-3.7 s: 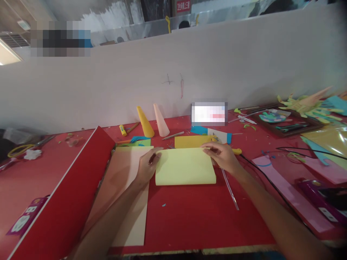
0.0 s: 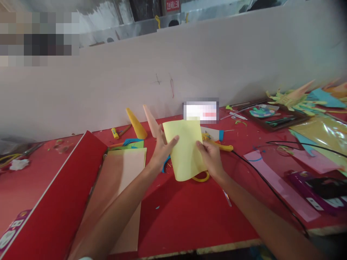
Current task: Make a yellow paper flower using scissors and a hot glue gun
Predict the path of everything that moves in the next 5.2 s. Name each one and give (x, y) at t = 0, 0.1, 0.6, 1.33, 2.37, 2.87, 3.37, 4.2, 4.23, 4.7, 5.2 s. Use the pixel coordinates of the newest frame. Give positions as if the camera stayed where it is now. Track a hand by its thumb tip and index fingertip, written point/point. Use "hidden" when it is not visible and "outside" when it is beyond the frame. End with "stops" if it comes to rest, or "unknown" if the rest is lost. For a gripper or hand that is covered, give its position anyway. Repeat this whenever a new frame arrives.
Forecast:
light yellow paper sheet: (185, 148) (187, 148) (190, 145) (187, 154) (191, 152) (188, 152) (187, 156) (197, 138) (197, 138) (186, 153) (189, 159)
left hand: (177, 136)/(169, 125) (186, 142)/(178, 132) (176, 142)/(175, 143) (172, 137)/(172, 140) (179, 154)/(176, 160) (170, 177)/(183, 164) unknown
right hand: (197, 142)/(204, 153) (198, 142)/(204, 154) (204, 139)/(211, 152) (198, 143)/(206, 153) (203, 141)/(208, 152) (204, 143)/(209, 154) (201, 145)/(210, 157) (211, 137)/(217, 151) (210, 137)/(217, 150) (197, 143)/(205, 153) (194, 146)/(201, 156)

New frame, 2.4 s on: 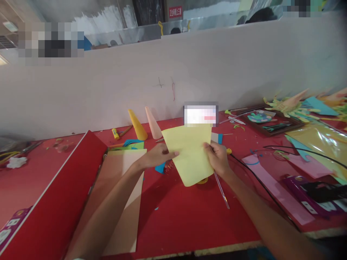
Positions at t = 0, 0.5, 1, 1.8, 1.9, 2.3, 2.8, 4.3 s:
light yellow paper sheet: (191, 153) (188, 153) (187, 156) (196, 140) (197, 140) (186, 154) (188, 160) (172, 199)
left hand: (180, 154)/(176, 160) (170, 177)/(183, 164) unknown
right hand: (203, 143)/(207, 153) (203, 144)/(208, 156) (201, 147)/(209, 158) (210, 139)/(216, 152) (210, 139)/(216, 152) (197, 145)/(205, 155) (194, 148)/(200, 157) (182, 163)/(185, 169)

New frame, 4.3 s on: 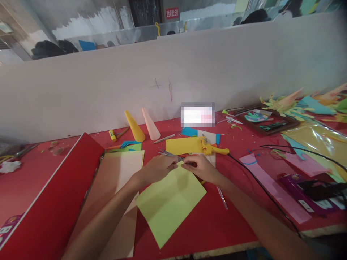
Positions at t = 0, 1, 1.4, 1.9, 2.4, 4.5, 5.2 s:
light yellow paper sheet: (170, 201) (184, 163) (185, 155) (193, 148) (185, 148) (187, 150) (185, 155)
left hand: (176, 166)/(173, 171) (161, 147)/(159, 152) (156, 140)/(154, 144) (170, 144)/(166, 133) (163, 139)/(163, 139) (175, 149)/(175, 147) (170, 148)/(174, 143)
right hand: (180, 164)/(184, 170) (201, 142)/(201, 148) (210, 138)/(208, 143) (212, 136)/(210, 141) (216, 136)/(204, 141) unknown

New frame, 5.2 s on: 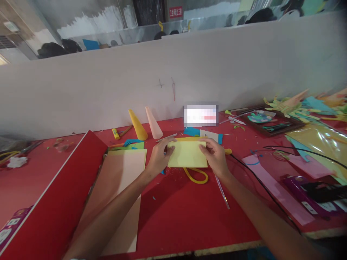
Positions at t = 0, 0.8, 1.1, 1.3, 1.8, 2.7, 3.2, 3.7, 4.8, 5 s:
light yellow paper sheet: (188, 154) (187, 154) (187, 154) (187, 154) (187, 154) (187, 154) (177, 166) (185, 156) (191, 150) (193, 153)
left hand: (173, 147)/(176, 142) (172, 146)/(176, 142) (173, 146)/(176, 140) (173, 146)/(175, 142) (172, 145)/(174, 142) (172, 145)/(175, 142) (170, 149)/(174, 148) (175, 145)/(172, 137) (183, 150)/(174, 153) (184, 153)/(177, 155)
right hand: (199, 144)/(198, 142) (201, 143)/(200, 143) (202, 142)/(200, 143) (202, 142)/(200, 143) (201, 143)/(200, 141) (202, 142)/(202, 145) (186, 158)/(187, 159) (193, 150)/(197, 159) (197, 147)/(196, 151) (193, 149)/(193, 154)

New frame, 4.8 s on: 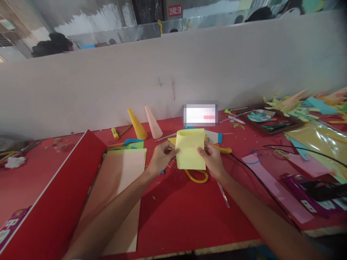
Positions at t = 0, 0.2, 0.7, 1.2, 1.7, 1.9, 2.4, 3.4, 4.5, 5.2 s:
light yellow paper sheet: (191, 149) (193, 152) (188, 160) (187, 160) (187, 160) (188, 160) (190, 158) (198, 146) (182, 141) (182, 141)
left hand: (183, 149)/(174, 153) (184, 153)/(177, 154) (183, 151)/(183, 151) (175, 144)/(176, 145) (182, 155)/(177, 158) (182, 157)/(173, 165) (181, 157)/(172, 164) (180, 153)/(174, 158) (183, 149)/(178, 160) (171, 137)/(170, 154)
right hand: (197, 146)/(196, 150) (193, 148)/(193, 153) (188, 155)/(185, 156) (187, 155)/(184, 158) (187, 155)/(185, 157) (187, 154)/(186, 158) (191, 151)/(191, 157) (199, 144)/(198, 151) (189, 152)/(197, 167) (192, 150)/(192, 157)

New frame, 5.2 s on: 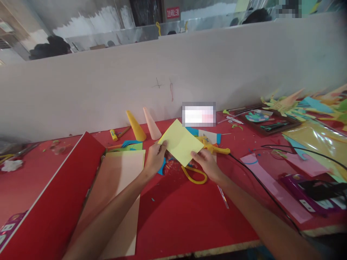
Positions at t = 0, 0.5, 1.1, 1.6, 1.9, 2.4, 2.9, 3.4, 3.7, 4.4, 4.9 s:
light yellow paper sheet: (181, 142) (185, 143) (181, 144) (179, 143) (181, 142) (180, 142) (180, 150) (189, 143) (192, 156) (183, 142) (186, 149)
left hand: (169, 139)/(169, 156) (177, 146)/(175, 157) (170, 140)/(171, 146) (177, 144)/(176, 144) (178, 147)/(174, 146) (178, 147)/(174, 145) (172, 145)/(170, 148) (181, 152)/(175, 130) (183, 154)/(183, 146) (173, 143)/(165, 134) (178, 152)/(180, 144)
right hand: (190, 151)/(191, 158) (204, 141)/(205, 151) (197, 146)/(201, 152) (193, 150)/(195, 151) (213, 142)/(196, 147) (193, 149)/(191, 150) (190, 151)/(189, 150) (192, 151)/(192, 154) (188, 160)/(185, 168) (192, 148)/(195, 156) (187, 154)/(191, 162)

